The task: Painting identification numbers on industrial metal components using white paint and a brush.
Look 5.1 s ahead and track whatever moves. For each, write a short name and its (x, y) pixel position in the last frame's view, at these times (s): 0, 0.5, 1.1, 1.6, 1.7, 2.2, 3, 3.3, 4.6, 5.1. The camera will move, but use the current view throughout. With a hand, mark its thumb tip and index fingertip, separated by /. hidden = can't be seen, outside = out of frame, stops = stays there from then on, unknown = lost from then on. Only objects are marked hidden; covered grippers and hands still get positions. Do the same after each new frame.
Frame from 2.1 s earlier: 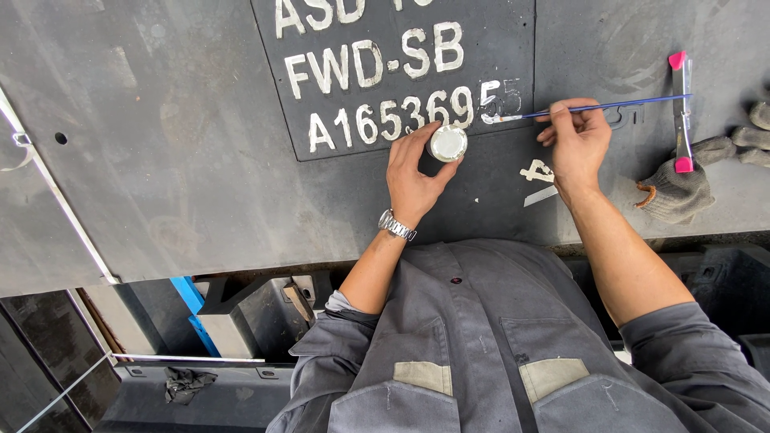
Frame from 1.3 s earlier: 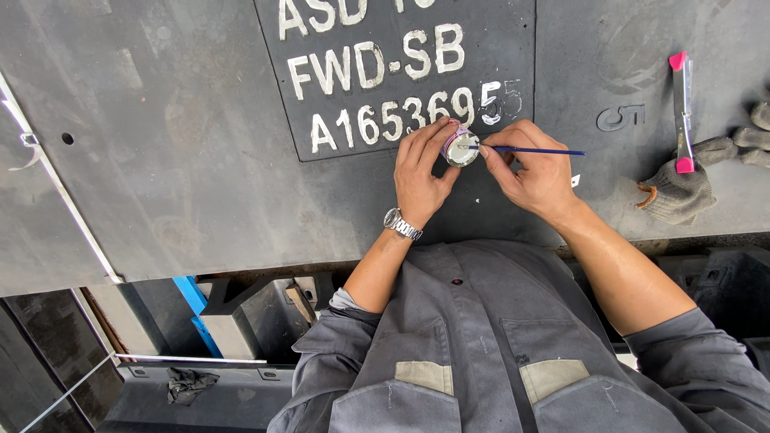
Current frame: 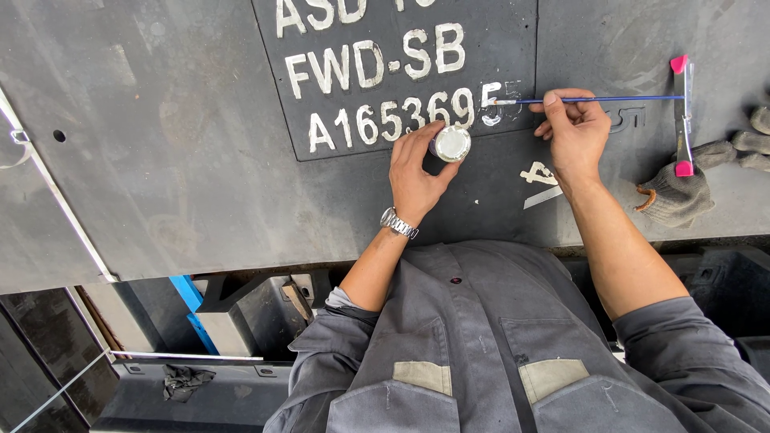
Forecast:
thin blue paintbrush: (587, 100) (588, 97) (592, 100) (597, 106) (597, 107) (596, 104) (527, 152) (530, 147) (592, 118) (599, 107)
left hand: (459, 159)/(442, 125) (459, 158)/(441, 125) (461, 160)/(441, 128) (460, 160)/(442, 128) (460, 161)/(442, 128) (462, 161)/(443, 127) (459, 166)/(457, 128) (460, 167)/(458, 128) (462, 162)/(448, 125) (461, 161)/(445, 126)
right hand: (550, 94)/(550, 96) (550, 92)/(551, 95) (555, 93)/(555, 96) (563, 100)/(564, 103) (561, 100)/(561, 103) (563, 96)/(562, 99) (483, 150)/(488, 144) (484, 149)/(488, 143) (551, 119)/(552, 114) (555, 109)/(556, 105)

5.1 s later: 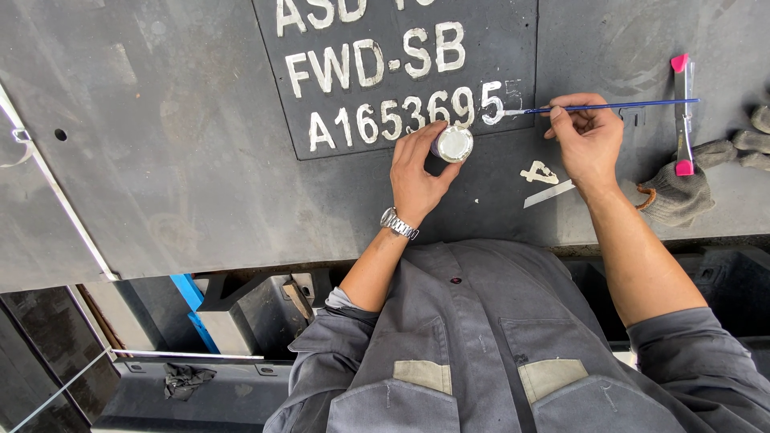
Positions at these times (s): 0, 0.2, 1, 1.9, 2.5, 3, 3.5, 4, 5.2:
thin blue paintbrush: (598, 106) (594, 93) (596, 76) (544, 51) (544, 50) (550, 41) (576, 126) (575, 126) (565, 134)
right hand: (555, 108)/(556, 104) (551, 99)/(550, 101) (555, 86)/(554, 90) (526, 68)/(531, 65) (526, 64)/(533, 64) (534, 54)/(537, 55) (536, 119)/(534, 107) (538, 117)/(538, 108) (536, 123)/(536, 114)

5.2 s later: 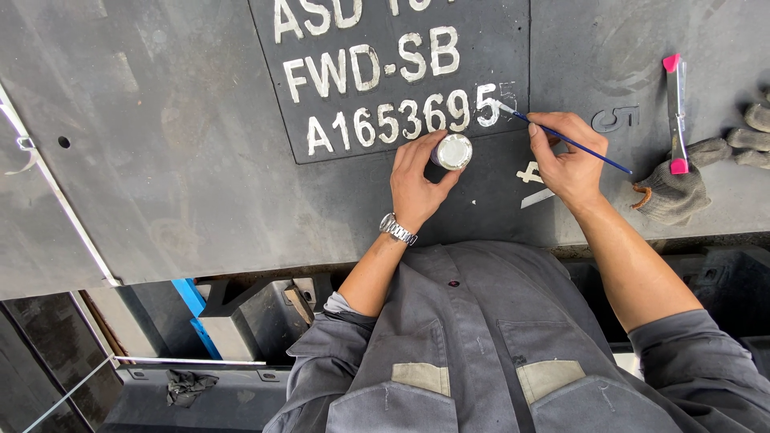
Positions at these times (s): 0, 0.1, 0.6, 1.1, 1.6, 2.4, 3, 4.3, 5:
small can of white paint: (452, 152) (452, 151) (451, 151) (443, 163) (410, 225) (326, 262) (342, 240) (402, 186) (397, 230)
thin blue paintbrush: (561, 136) (567, 143) (557, 153) (594, 124) (579, 152) (478, 188) (542, 198) (595, 102) (646, 177)
left hand: (461, 167)/(444, 133) (461, 167)/(443, 132) (461, 166)/(443, 133) (455, 175)/(434, 142) (427, 232)/(399, 207) (346, 265)/(318, 243) (359, 246)/(335, 221) (417, 196)/(390, 170) (413, 237)/(388, 213)
right hand: (531, 126)/(532, 116) (536, 131)/(535, 123) (529, 141)/(525, 133) (554, 119)/(551, 114) (545, 153)/(539, 146) (443, 193)/(446, 180) (506, 192)/(511, 184) (549, 104)/(550, 101) (613, 176)/(603, 183)

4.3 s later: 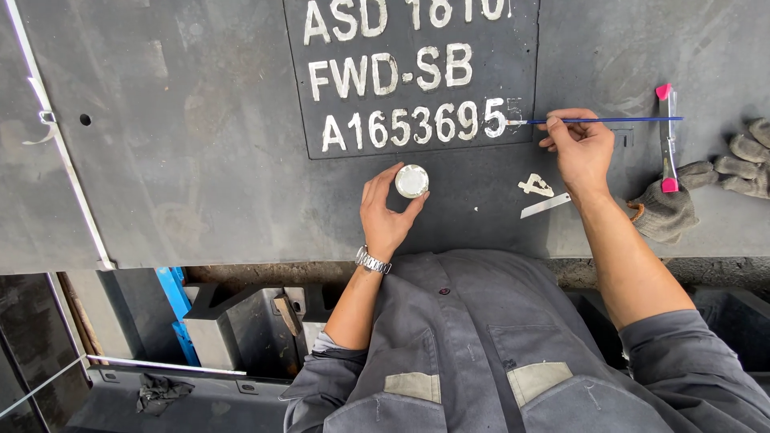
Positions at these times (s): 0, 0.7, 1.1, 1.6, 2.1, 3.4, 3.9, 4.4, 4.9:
small can of white paint: (411, 182) (403, 224) (440, 227) (459, 224) (459, 224) (459, 224) (463, 223) stops
thin blue paintbrush: (593, 119) (639, 188) (594, 213) (588, 223) (586, 221) (595, 170) (585, 218) (586, 265) (582, 276)
round paint can lid: (417, 187) (417, 187) (417, 187) (417, 187) (417, 198) (456, 214) stops
loose utility knife blade: (545, 204) (545, 204) (545, 204) (545, 204) (545, 204) (545, 204) (546, 208) (560, 224) (545, 241)
black rubber digit 5 cutout: (623, 140) (623, 140) (623, 140) (623, 140) (623, 140) (623, 140) (623, 140) (626, 133) (596, 138)
left hand: (424, 194)/(401, 167) (417, 234)/(395, 208) (449, 240)/(434, 209) (435, 228)/(427, 198) (424, 207)/(419, 176) (465, 238)/(463, 224) (487, 227)/(472, 194) (610, 151)/(619, 128) (590, 144)/(589, 138)
right hand: (551, 118)/(552, 117) (608, 186)/(598, 193) (586, 207)/(570, 217) (585, 214)/(570, 217) (585, 212)/(569, 217) (576, 182)/(586, 177) (555, 215)/(568, 212) (559, 250)/(565, 234) (557, 268)/(555, 250)

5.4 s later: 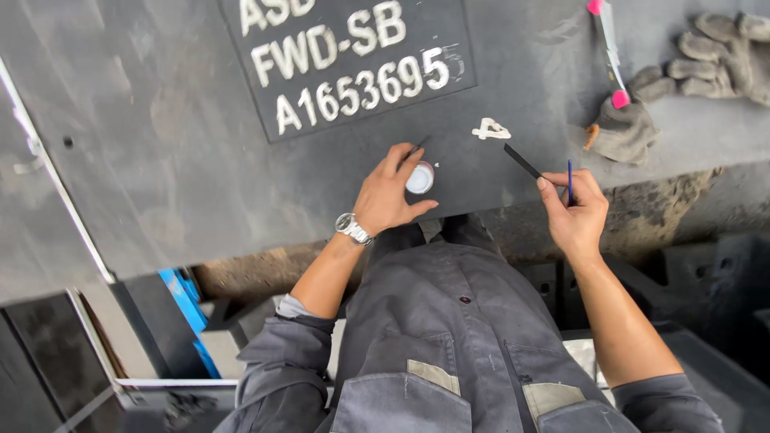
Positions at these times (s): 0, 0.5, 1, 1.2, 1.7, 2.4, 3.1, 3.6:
small can of white paint: (419, 178) (351, 203) (188, 325) (168, 348) (117, 379) (31, 395) outside outside
thin blue paintbrush: (570, 192) (432, 150) (178, 261) (118, 299) (44, 344) outside outside outside
round paint can lid: (417, 178) (350, 202) (186, 325) (167, 348) (116, 380) (30, 396) outside outside
loose utility knife blade: (522, 162) (361, 164) (137, 301) (90, 342) (28, 383) outside outside hidden
black rubber digit 5 cutout: (416, 147) (310, 196) (134, 345) (119, 372) (74, 404) outside outside outside
left hand: (428, 194)/(421, 151) (344, 230)/(319, 201) (173, 347)/(145, 344) (154, 367)/(129, 372) (91, 392)/(81, 401) (2, 407)/outside outside outside
right hand: (540, 181)/(545, 175) (405, 159)/(413, 153) (175, 274)/(181, 265) (122, 312)/(125, 303) (52, 355)/(57, 347) outside outside outside

